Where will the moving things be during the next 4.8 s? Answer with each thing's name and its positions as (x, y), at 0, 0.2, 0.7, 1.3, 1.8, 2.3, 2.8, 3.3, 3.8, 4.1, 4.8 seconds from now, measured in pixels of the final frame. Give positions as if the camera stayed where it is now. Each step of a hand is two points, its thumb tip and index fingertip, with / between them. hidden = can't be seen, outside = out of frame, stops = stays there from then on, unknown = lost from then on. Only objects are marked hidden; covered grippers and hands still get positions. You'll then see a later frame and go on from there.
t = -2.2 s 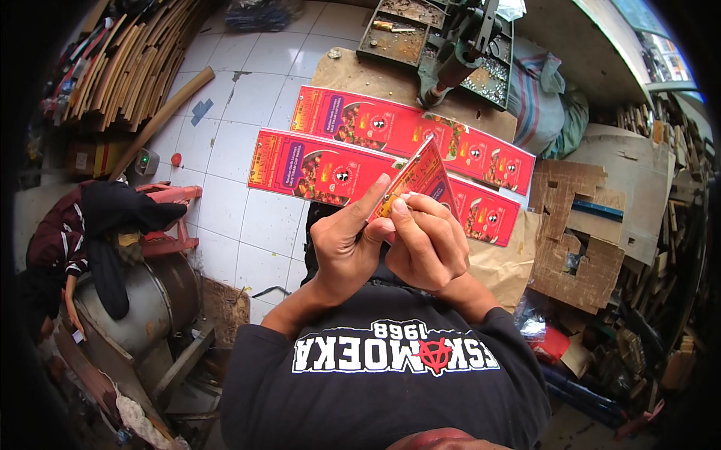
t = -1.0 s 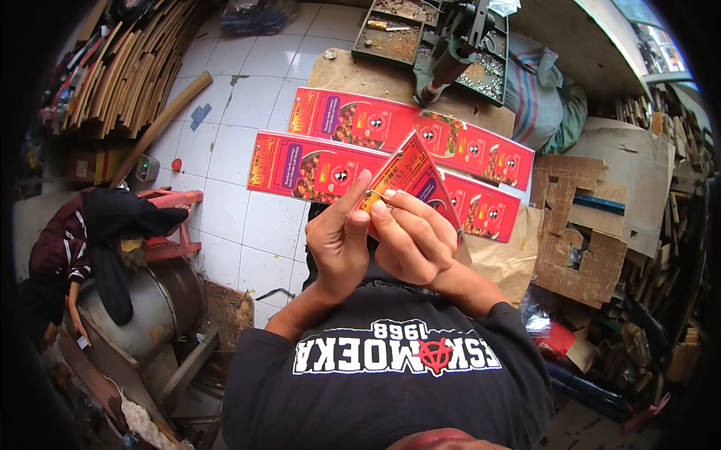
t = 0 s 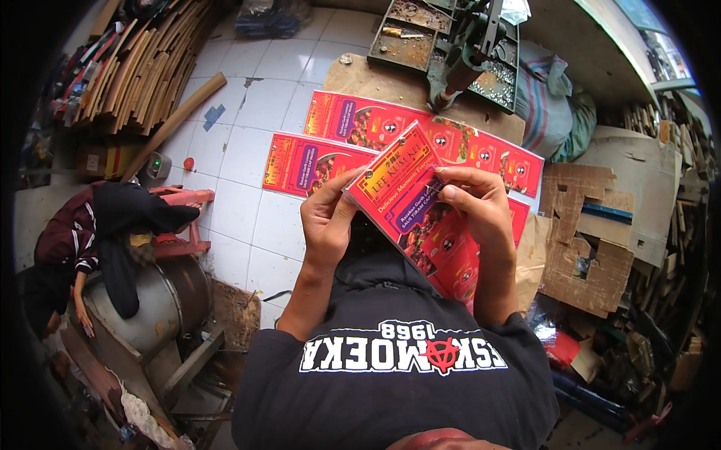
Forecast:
long red printed display card with grey back: (426, 228) (423, 231) (415, 233) (403, 232) (405, 234) (392, 226) (411, 246) (408, 243) (390, 231) (386, 241) (399, 205)
small metal wire hook: (436, 187) (427, 193) (421, 188) (411, 181) (415, 192) (418, 203) (415, 193) (416, 202) (417, 210) (416, 211) (391, 279)
left hand: (351, 193)/(356, 170) (354, 199)/(355, 175) (375, 193)/(370, 153) (390, 215)/(386, 169) (393, 216)/(387, 172) (397, 233)/(391, 187) (397, 231)/(388, 187) (396, 228)/(389, 184) (398, 238)/(390, 193) (398, 237)/(392, 193) (360, 161)/(350, 127)
right hand: (446, 192)/(439, 169) (440, 193)/(432, 172) (429, 203)/(427, 179) (421, 193)/(423, 172) (425, 201)/(421, 179) (413, 217)/(407, 199) (429, 211)/(423, 191) (429, 209)/(426, 191) (412, 228)/(410, 204) (405, 229)/(407, 203) (415, 276)/(404, 261)

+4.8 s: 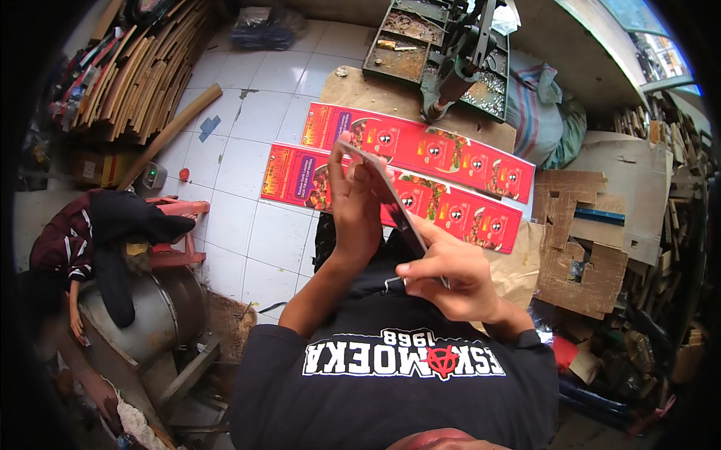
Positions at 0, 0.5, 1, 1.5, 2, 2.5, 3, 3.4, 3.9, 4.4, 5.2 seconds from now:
long red printed display card with grey back: (397, 210) (400, 224) (434, 207) (430, 178) (428, 180) (443, 175) (437, 174) (438, 175) (437, 176) (434, 229) (433, 225)
small metal wire hook: (391, 282) (443, 236) (465, 223) (423, 181) (421, 186) (418, 191) (413, 191) (411, 192) (410, 205) (430, 193) (421, 189)
left hand: (359, 168)/(349, 137) (372, 147)/(396, 105) (377, 189)/(382, 155) (401, 205)/(385, 173) (408, 213)/(393, 167) (414, 225)/(398, 173) (400, 225)/(388, 177) (397, 222)/(385, 175) (406, 230)/(392, 181) (414, 225)/(420, 194) (415, 228)/(414, 210)
right hand: (414, 279)/(404, 264) (452, 238)/(449, 214) (474, 232)/(478, 206) (426, 202)/(437, 183) (429, 206)/(432, 190) (420, 218)/(424, 199) (426, 219)/(421, 202) (422, 215)/(423, 200) (414, 231)/(405, 208) (430, 204)/(424, 184) (423, 198)/(415, 166)

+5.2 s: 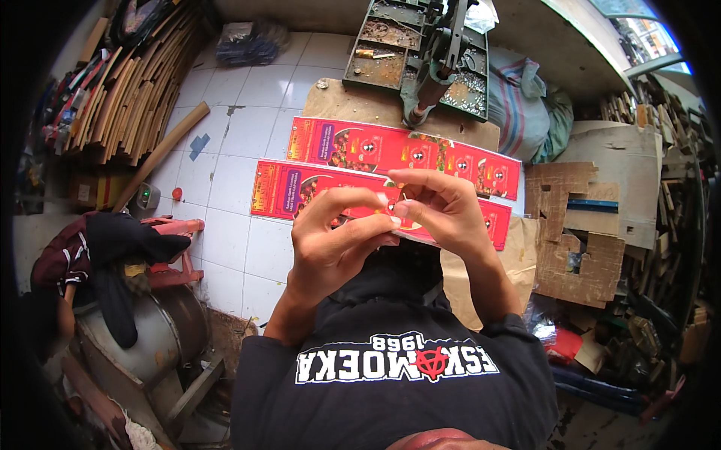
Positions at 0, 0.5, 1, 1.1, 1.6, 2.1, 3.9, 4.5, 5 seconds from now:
long red printed display card with grey back: (415, 231) (391, 206) (407, 246) (407, 249) (411, 252) (411, 252) (400, 253) (400, 253) (394, 260)
small metal wire hook: (402, 196) hidden hidden hidden (425, 209) (418, 205) (412, 210) (413, 211) (414, 222)
left hand: (396, 235)/(392, 218) (368, 181)/(361, 158) (347, 201)/(353, 153) (356, 207)/(361, 164) (375, 229)/(388, 185) (374, 234)/(385, 188) (379, 243)/(385, 195) (386, 245)/(387, 192) (385, 250)/(389, 201)
right hand: (404, 205)/(394, 174) (431, 240)/(425, 232) (438, 237)/(433, 231) (437, 239)/(433, 232) (422, 219)/(434, 198) (429, 220)/(431, 195) (421, 223)/(425, 207) (421, 224)/(421, 213) (415, 238)/(403, 219)

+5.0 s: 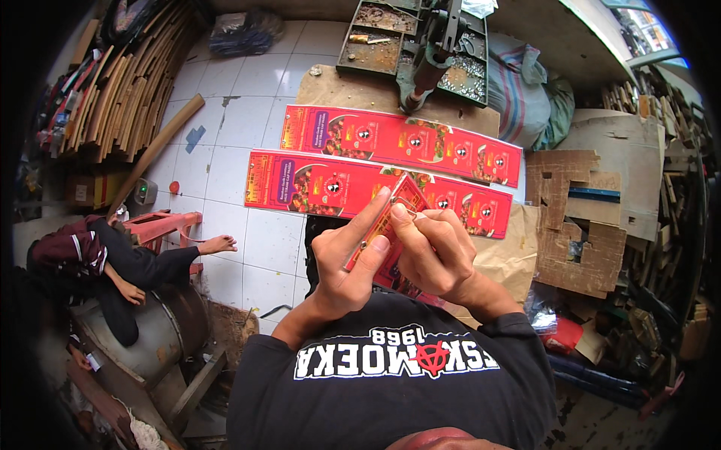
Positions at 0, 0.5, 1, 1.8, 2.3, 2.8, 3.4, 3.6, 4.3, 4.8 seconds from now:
long red printed display card with grey back: (390, 253) (400, 248) (400, 246) (401, 248) (399, 248) (392, 239) (394, 246) (393, 246) (405, 248) (409, 242)
small metal wire hook: (411, 213) (410, 193) hidden hidden hidden (418, 210) (421, 209) (422, 208) (427, 207) (417, 224)
left hand: (381, 242)/(384, 191) (382, 234)/(386, 185) (379, 230)/(384, 182) (380, 238)/(384, 182) (380, 239)/(384, 183) (381, 244)/(385, 188) (378, 238)/(381, 185) (378, 240)/(380, 186) (378, 240)/(383, 186) (349, 223)/(377, 171)
right hand: (412, 229)/(399, 210) (426, 216)/(422, 198) (423, 213)/(423, 202) (414, 207)/(424, 194) (410, 212)/(423, 202) (415, 215)/(407, 209) (417, 213)/(416, 209) (415, 214)/(412, 209) (426, 215)/(429, 210) (426, 231)/(422, 210)

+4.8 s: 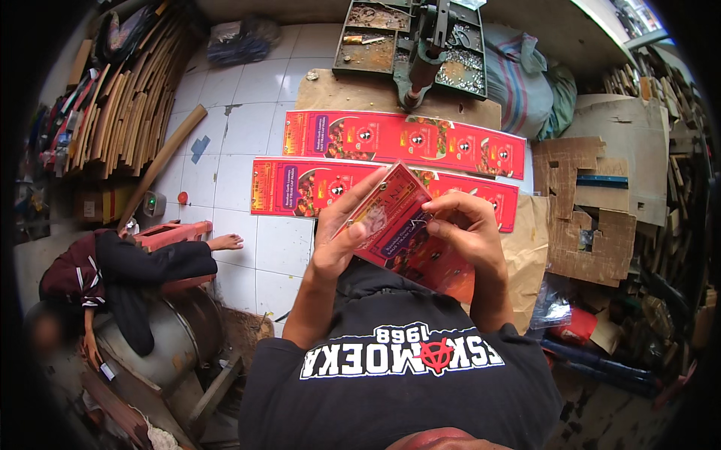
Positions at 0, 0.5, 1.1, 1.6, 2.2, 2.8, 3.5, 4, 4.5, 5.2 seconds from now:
long red printed display card with grey back: (412, 242) (417, 247) (427, 263) (418, 279) (425, 253) (410, 227) (396, 234) (387, 228) (389, 227) (394, 237)
small metal wire hook: (420, 223) (421, 228) (413, 241) (401, 257) (411, 228) (421, 198) (398, 192) (403, 196) (400, 198) (396, 194)
left hand: (350, 227)/(377, 173) (359, 203)/(372, 197) (362, 223)/(368, 221) (346, 249)/(346, 243) (325, 202)/(339, 196) (365, 227)/(373, 169) (379, 228)/(373, 176) (382, 235)/(375, 183) (379, 232)/(370, 181) (377, 229)/(368, 178)
right hand: (430, 229)/(425, 209) (432, 233)/(424, 214) (422, 245)/(414, 229) (411, 260)/(403, 246) (429, 232)/(423, 214) (426, 206)/(423, 185) (410, 207)/(411, 188) (410, 216)/(401, 201) (408, 216)/(404, 204) (410, 214)/(407, 198)

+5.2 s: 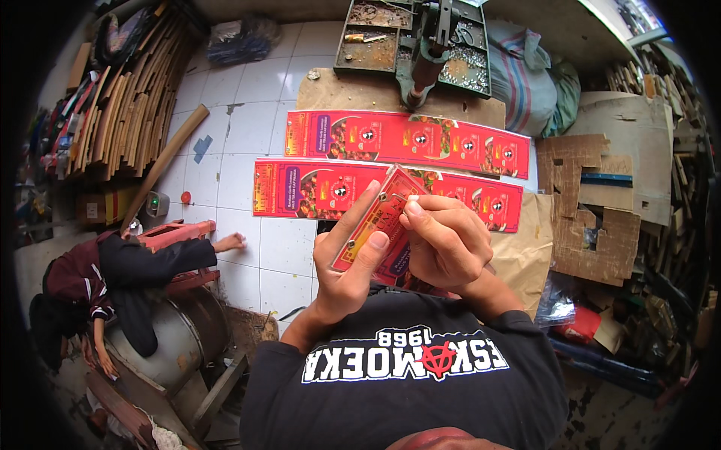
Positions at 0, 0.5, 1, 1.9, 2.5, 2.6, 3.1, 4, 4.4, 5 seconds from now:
long red printed display card with grey back: (395, 242) (387, 235) (394, 243) (418, 230) (412, 245) (415, 245) (432, 192) (429, 190) (440, 186) (442, 183)
small metal wire hook: (398, 199) (405, 206) (395, 194) (411, 213) (420, 224) (428, 216) (462, 179) (410, 202) (417, 203) (411, 205)
left hand: (379, 234)/(370, 182) (376, 234)/(369, 185) (377, 225)/(367, 179) (364, 211)/(367, 176) (365, 234)/(364, 135) (383, 209)/(379, 155) (380, 183)/(374, 156) (394, 218)/(389, 187) (401, 221)/(394, 185) (405, 221)/(395, 186)
right hand: (412, 218)/(408, 204) (404, 224)/(400, 206) (402, 221)/(395, 200) (439, 198)/(441, 180) (436, 225)/(418, 207) (430, 228)/(408, 214) (471, 192)/(489, 159) (418, 214)/(424, 207) (421, 218)/(427, 220) (414, 218)/(418, 213)

